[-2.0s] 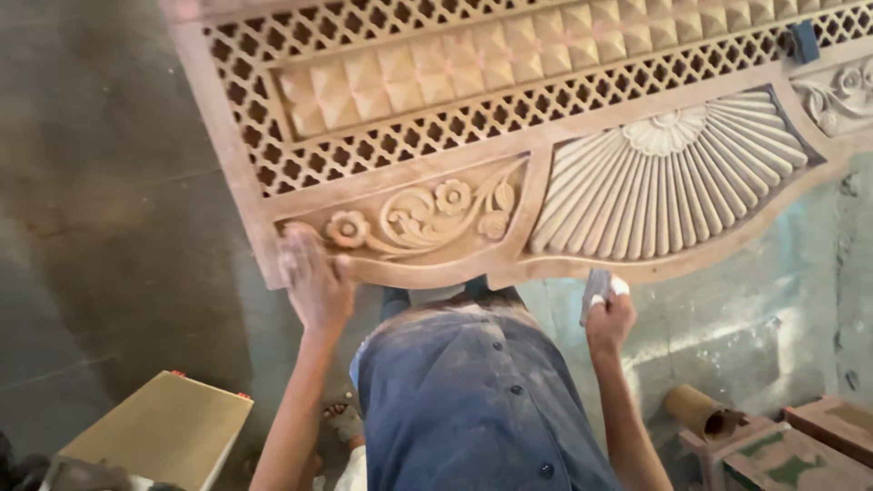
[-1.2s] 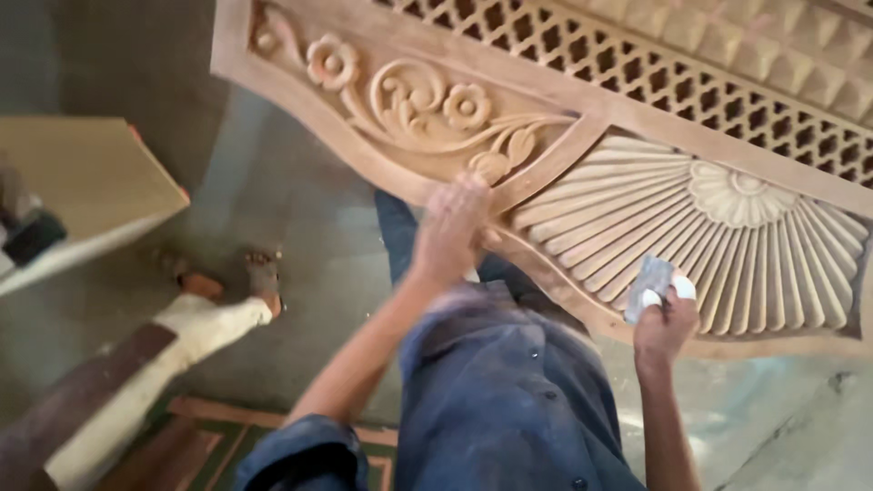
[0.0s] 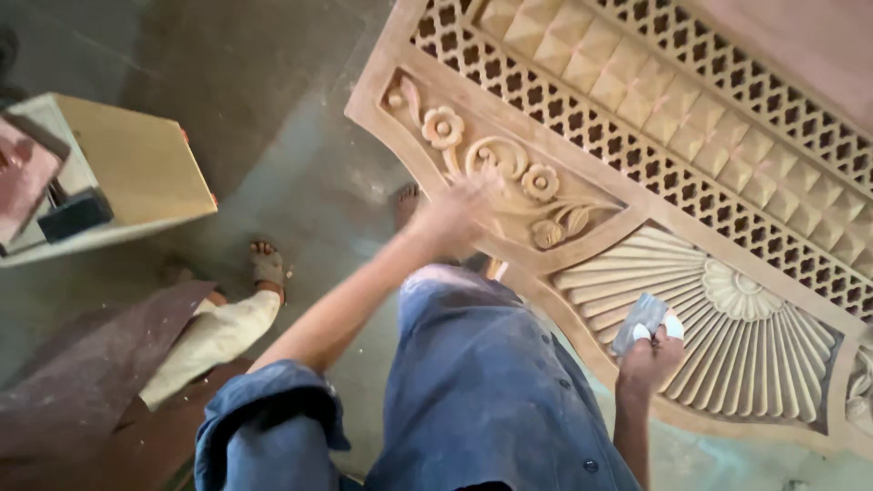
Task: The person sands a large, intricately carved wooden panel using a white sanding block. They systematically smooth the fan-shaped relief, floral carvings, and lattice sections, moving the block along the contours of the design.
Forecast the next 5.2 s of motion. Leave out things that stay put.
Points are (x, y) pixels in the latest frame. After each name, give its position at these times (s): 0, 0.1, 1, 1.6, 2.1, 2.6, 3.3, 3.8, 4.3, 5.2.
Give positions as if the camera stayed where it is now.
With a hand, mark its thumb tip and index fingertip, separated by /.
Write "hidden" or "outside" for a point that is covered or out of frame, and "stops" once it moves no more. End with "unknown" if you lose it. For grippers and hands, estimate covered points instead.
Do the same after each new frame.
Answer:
folded grey sandpaper: (640, 322) (631, 322) (497, 125) (535, 155) (600, 197) (623, 228) (662, 235) (661, 236) (609, 263) hidden
left hand: (481, 229)/(497, 178) (439, 150)/(424, 104) (425, 103)/(406, 73) (431, 98)/(414, 70) (433, 132)/(418, 96) (503, 243)/(503, 200) (532, 263)/(527, 229) (532, 264)/(533, 229) (535, 263)/(531, 227) (456, 244)/(438, 224)
right hand: (640, 332)/(661, 308) (632, 331)/(654, 307) (488, 162)/(481, 122) (523, 171)/(522, 139) (587, 206)/(583, 188) (612, 247)/(607, 232) (630, 249)/(620, 251) (626, 247)/(610, 248) (596, 282)/(585, 274) (521, 254)/(505, 233)

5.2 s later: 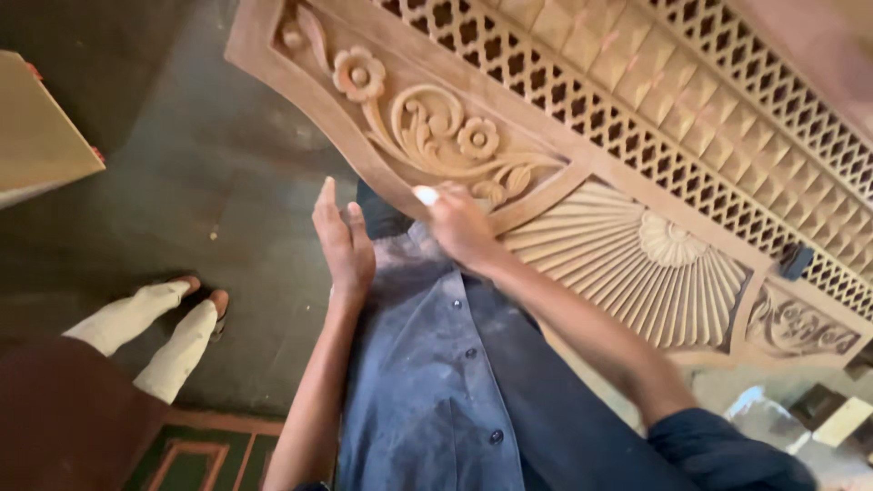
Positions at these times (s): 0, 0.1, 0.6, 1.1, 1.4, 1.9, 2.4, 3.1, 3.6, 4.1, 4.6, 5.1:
folded grey sandpaper: hidden hidden hidden (382, 127) (313, 83) hidden hidden (594, 267) (693, 290) (689, 260) (691, 205) (675, 159)
left hand: (354, 202)/(330, 176) (355, 202)/(330, 174) (350, 197)/(325, 171) (333, 187)/(309, 162) (319, 180)/(295, 155) (294, 137)/(270, 109) (338, 125)/(332, 88) (543, 227)/(540, 232) outside (641, 269)/(670, 233) (540, 227)/(543, 211) (543, 124)/(569, 70)
right hand: (436, 210)/(417, 185) (390, 193)/(376, 167) (393, 160)/(383, 139) (382, 138)/(373, 118) (318, 94)/(297, 71) (305, 89)/(279, 58) (395, 184)/(384, 160) (600, 260)/(599, 245) (702, 293)/(708, 273) (723, 254)/(740, 244) (677, 207)/(694, 187) (649, 170)/(657, 149)

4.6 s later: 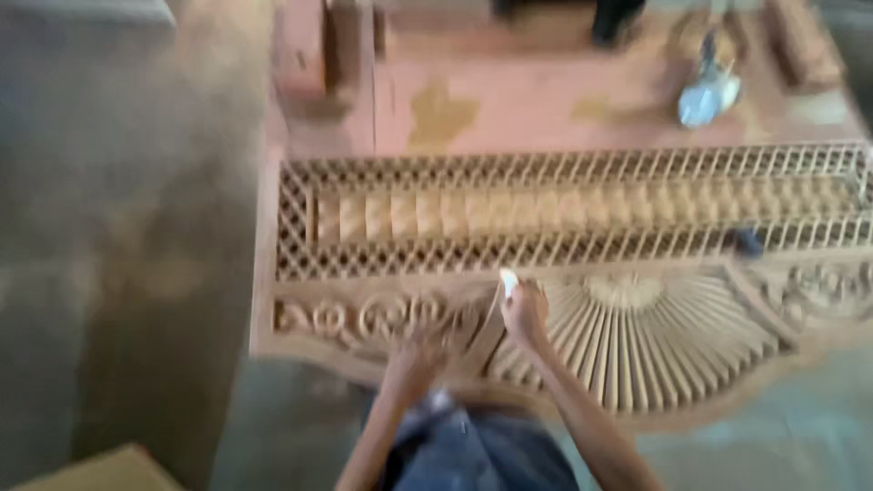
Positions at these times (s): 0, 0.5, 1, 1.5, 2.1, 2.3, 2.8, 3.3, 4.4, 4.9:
folded grey sandpaper: (510, 285) (467, 272) (444, 311) (431, 289) (452, 298) (449, 304) (448, 327) (370, 324) hidden hidden
left hand: (439, 365)/(438, 352) (351, 319)/(350, 285) (333, 302)/(337, 271) (337, 288)/(344, 270) (340, 290)/(345, 275) (349, 292)/(357, 277) (354, 296)/(368, 287) (358, 298)/(371, 296) (355, 360)/(371, 359) (365, 377)/(379, 375)
right hand: (503, 292)/(500, 275) (456, 288)/(453, 274) (436, 332)/(426, 322) (451, 286)/(460, 278) (474, 295)/(487, 295) (475, 297)/(481, 296) (442, 326)/(448, 324) (376, 323)/(384, 320) (340, 356)/(344, 357) (347, 369)/(357, 374)

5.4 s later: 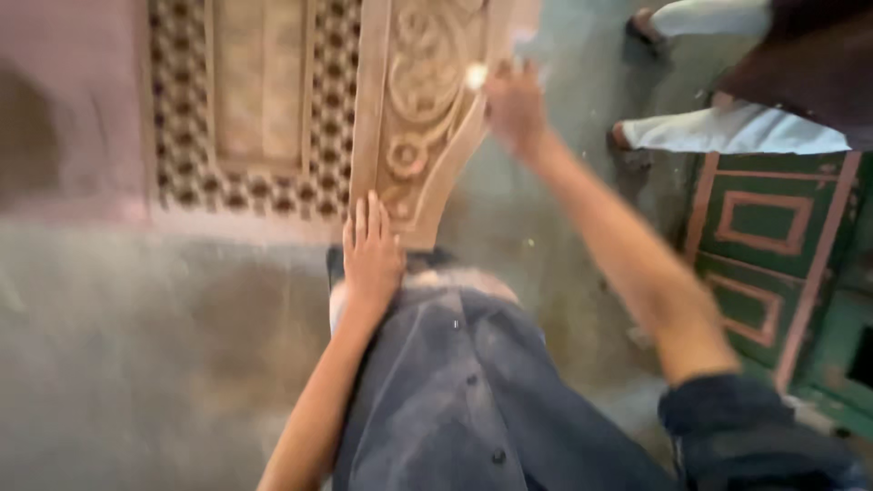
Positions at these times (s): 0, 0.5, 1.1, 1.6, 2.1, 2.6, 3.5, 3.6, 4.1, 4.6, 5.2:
folded grey sandpaper: (518, 57) (432, 198) hidden hidden (439, 171) (448, 175) (467, 182) (483, 155) hidden hidden outside
left hand: (398, 243)/(379, 207) (389, 258)/(380, 241) (369, 280)/(359, 268) (404, 325)/(391, 319) (458, 271)/(432, 272) (484, 226)/(457, 223) (485, 194)/(462, 180) (494, 159)/(476, 153) (511, 71)/(497, 59) outside outside
right hand: (485, 103)/(479, 91) (443, 239)/(421, 231) (470, 218)/(455, 200) (465, 236)/(453, 228) (451, 162)/(420, 176) (509, 134)/(469, 149) (475, 177)/(443, 169) (488, 156)/(459, 153) outside outside outside

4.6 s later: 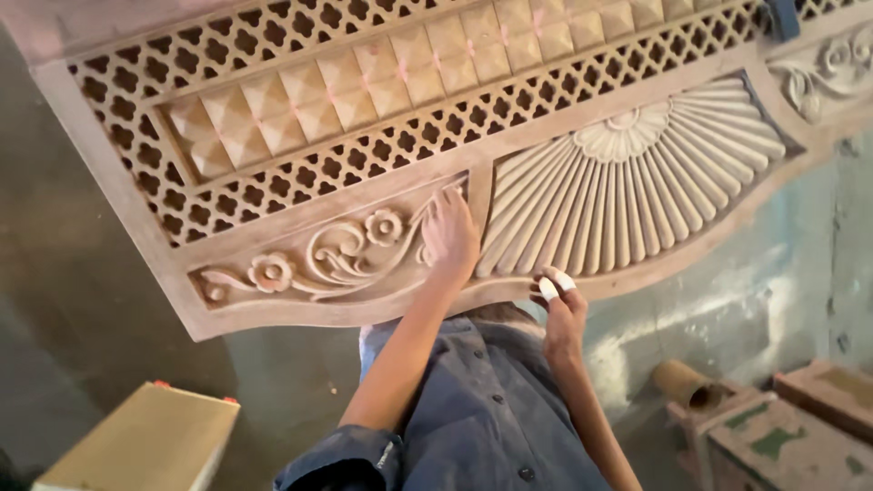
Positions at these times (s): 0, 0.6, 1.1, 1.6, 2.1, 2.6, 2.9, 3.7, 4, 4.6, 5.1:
folded grey sandpaper: hidden (450, 177) hidden hidden hidden hidden hidden hidden (377, 314) stops
left hand: (466, 208)/(457, 190) (461, 197)/(452, 185) (442, 251)/(433, 237) (455, 273)/(443, 257) (459, 275)/(452, 267) (432, 292)/(428, 285) (452, 273)/(446, 259) (447, 280)/(440, 269) (423, 299)/(421, 286) (420, 274)/(414, 258) (413, 291)/(409, 279)
right hand: (548, 286)/(544, 270) (530, 235)/(524, 219) (514, 221)/(506, 204) (485, 224)/(479, 205) (486, 221)/(481, 199) (485, 224)/(480, 201) (483, 225)/(480, 202) (476, 235)/(471, 209) (474, 236)/(470, 212) (480, 238)/(474, 204) (474, 227)/(470, 199)

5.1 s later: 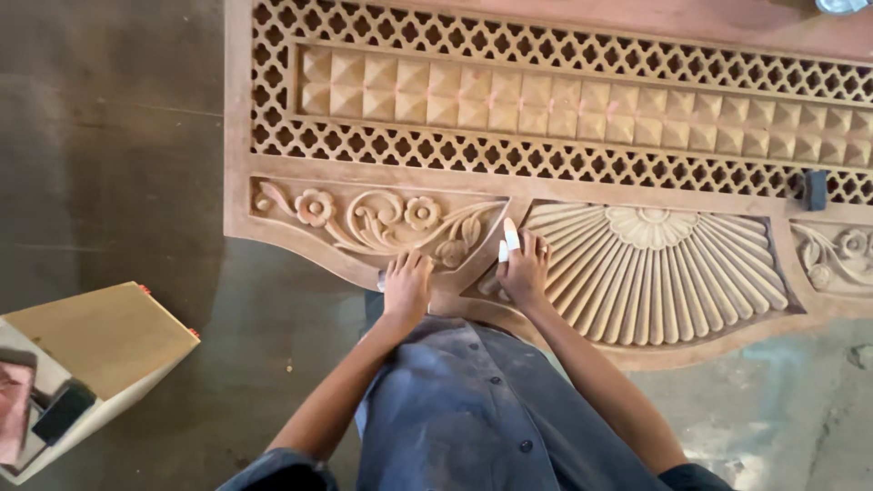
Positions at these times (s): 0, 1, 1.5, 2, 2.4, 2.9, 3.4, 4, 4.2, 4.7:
folded grey sandpaper: (383, 280) (372, 258) (431, 100) (448, 237) (484, 230) (461, 230) (469, 209) (474, 190) (460, 204) (468, 198)
left hand: (428, 275)/(429, 264) (413, 282)/(417, 271) (418, 122)/(423, 88) (400, 262)/(395, 243) (373, 280)/(380, 259) stops
right hand: (502, 247)/(508, 221) (535, 235)/(545, 213) (591, 199)/(642, 166) (454, 252)/(459, 241) (478, 254)/(473, 244) (464, 247)/(452, 228) (456, 220)/(454, 203) (452, 208)/(455, 188) (448, 212)/(440, 200) (459, 214)/(454, 205)

